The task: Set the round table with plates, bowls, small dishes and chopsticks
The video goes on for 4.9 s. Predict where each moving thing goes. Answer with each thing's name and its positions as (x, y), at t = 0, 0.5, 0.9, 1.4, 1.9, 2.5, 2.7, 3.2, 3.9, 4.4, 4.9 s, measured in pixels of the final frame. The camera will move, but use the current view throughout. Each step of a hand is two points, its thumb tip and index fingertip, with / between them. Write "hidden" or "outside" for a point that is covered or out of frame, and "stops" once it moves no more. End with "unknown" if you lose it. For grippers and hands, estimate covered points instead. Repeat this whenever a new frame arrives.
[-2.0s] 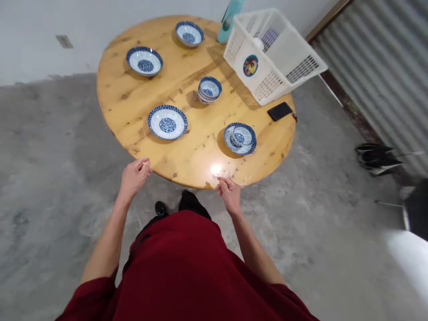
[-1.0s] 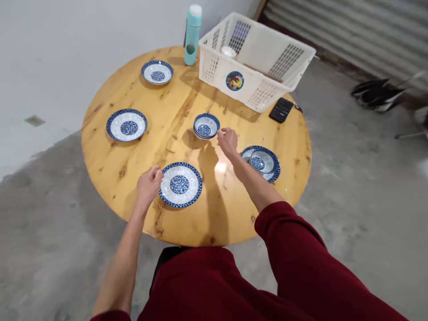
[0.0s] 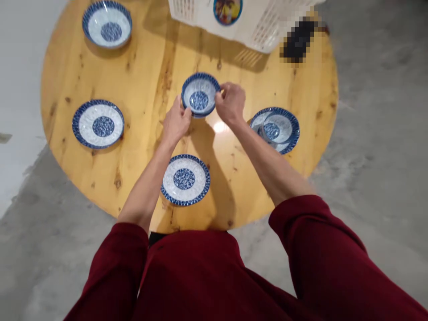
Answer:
blue and white patterned bowl: (201, 94) (193, 164) (190, 179) (192, 179) (192, 178) (191, 178) (192, 175) (195, 177) (196, 176) (192, 178) (189, 178)
left hand: (190, 106)/(185, 94) (169, 175)/(176, 165) (165, 186)/(174, 187) (171, 177)/(177, 181) (172, 176)/(177, 180) (168, 176)/(176, 179) (168, 176)/(176, 178) (170, 177)/(178, 178) (172, 177)/(178, 178) (166, 176)/(171, 177) (127, 197)/(137, 188)
right hand: (216, 90)/(215, 93) (207, 170)/(205, 169) (201, 187)/(203, 182) (201, 188)/(202, 186) (200, 189)/(201, 186) (198, 188)/(199, 183) (199, 189)/(200, 185) (200, 189)/(201, 185) (201, 189)/(202, 184) (199, 189)/(200, 187) (168, 218)/(173, 211)

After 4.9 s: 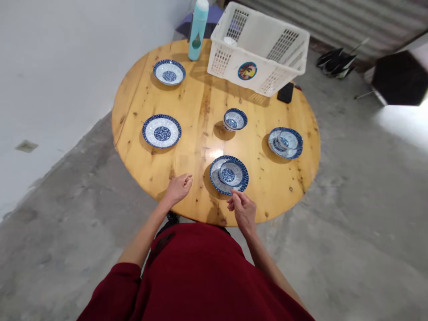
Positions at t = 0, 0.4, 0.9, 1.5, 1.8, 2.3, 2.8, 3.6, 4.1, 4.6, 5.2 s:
blue and white patterned bowl: (235, 119) (235, 119) (235, 119) (235, 119) (235, 119) (235, 119) (235, 119) (235, 117) (237, 117) (198, 116) (165, 130)
left hand: (190, 180)/(193, 177) (182, 197)/(187, 193) (169, 229)/(172, 222) (124, 219)/(131, 211) (97, 196)/(107, 191) (119, 149)/(128, 149) (147, 110)/(152, 116) (216, 111)/(222, 108) (222, 114)/(231, 105) (183, 94)/(188, 111) (155, 118)/(157, 123)
right hand: (233, 193)/(229, 192) (209, 209)/(207, 207) (215, 224)/(209, 221) (177, 214)/(176, 211) (148, 204)/(148, 202) (192, 159)/(192, 158) (238, 122)/(237, 126) (240, 124)/(243, 124) (239, 123)/(243, 124) (196, 120)/(203, 120) (160, 137)/(170, 139)

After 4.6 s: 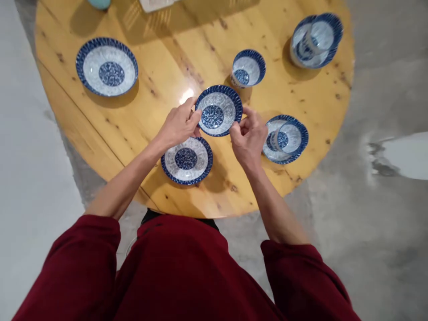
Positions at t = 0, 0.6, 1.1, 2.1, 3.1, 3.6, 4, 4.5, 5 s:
blue and white patterned bowl: (218, 111) (192, 157) (192, 159) (182, 157) stops
blue and white patterned bowl: (248, 69) (248, 69) (248, 69) (248, 69) (248, 69) (231, 78) (142, 66) (103, 67) (106, 73)
left hand: (187, 103)/(198, 113) (174, 158)/(179, 159) (177, 154)/(178, 159) (162, 150)/(164, 149) (143, 142)/(151, 139) (149, 123)/(157, 122) (113, 65)/(126, 71) (84, 63)/(92, 70) (90, 70)/(99, 71)
right hand: (233, 122)/(234, 113) (200, 172)/(206, 162) (200, 172)/(204, 167) (205, 174)/(206, 172) (243, 90)/(239, 92) (232, 95)/(230, 89) (153, 86)/(149, 85) (123, 83)/(119, 86) (117, 83)/(121, 86)

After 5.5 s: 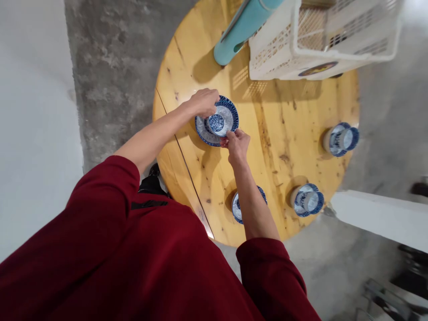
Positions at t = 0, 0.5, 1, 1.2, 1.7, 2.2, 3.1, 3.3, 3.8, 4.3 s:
blue and white patterned bowl: (221, 119) (221, 119) (229, 104) stops
left hand: (210, 114)/(213, 113) (211, 114)/(213, 111) (168, 118)/(172, 121) (174, 151)/(177, 151) (206, 186)/(208, 184) (239, 243)/(235, 239) (283, 256)/(277, 254) (298, 255)/(291, 252) (323, 257)/(316, 254) (345, 254)/(337, 249)
right hand: (226, 131)/(230, 135) (226, 130)/(228, 134) (222, 166)/(215, 167) (208, 183)/(201, 182) (215, 202)/(209, 194) (241, 266)/(234, 254) (275, 277)/(262, 267) (289, 279)/(277, 270) (322, 266)/(309, 257) (345, 257)/(330, 248)

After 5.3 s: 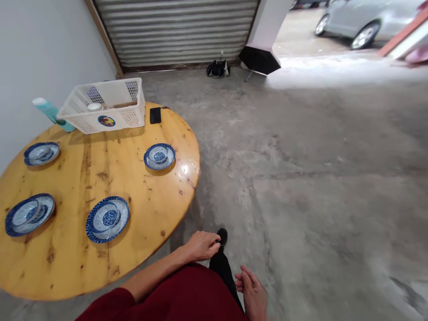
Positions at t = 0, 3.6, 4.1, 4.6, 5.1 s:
stack of small white dishes: (94, 107) (94, 107) (98, 116) (91, 94) (192, 115)

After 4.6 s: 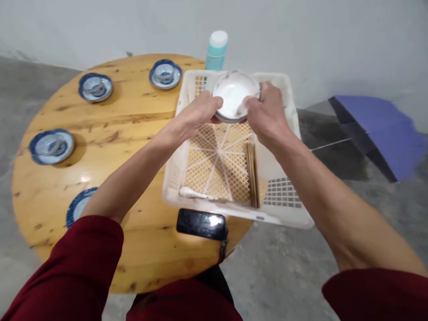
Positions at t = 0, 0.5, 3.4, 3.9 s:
stack of small white dishes: (235, 95) outside (123, 142) (121, 141)
left hand: (214, 104)/(220, 111) outside (107, 134)/(115, 132) (104, 135)/(112, 133)
right hand: (243, 98)/(236, 98) outside/(89, 303) (123, 145)/(132, 145) (124, 145)/(129, 145)

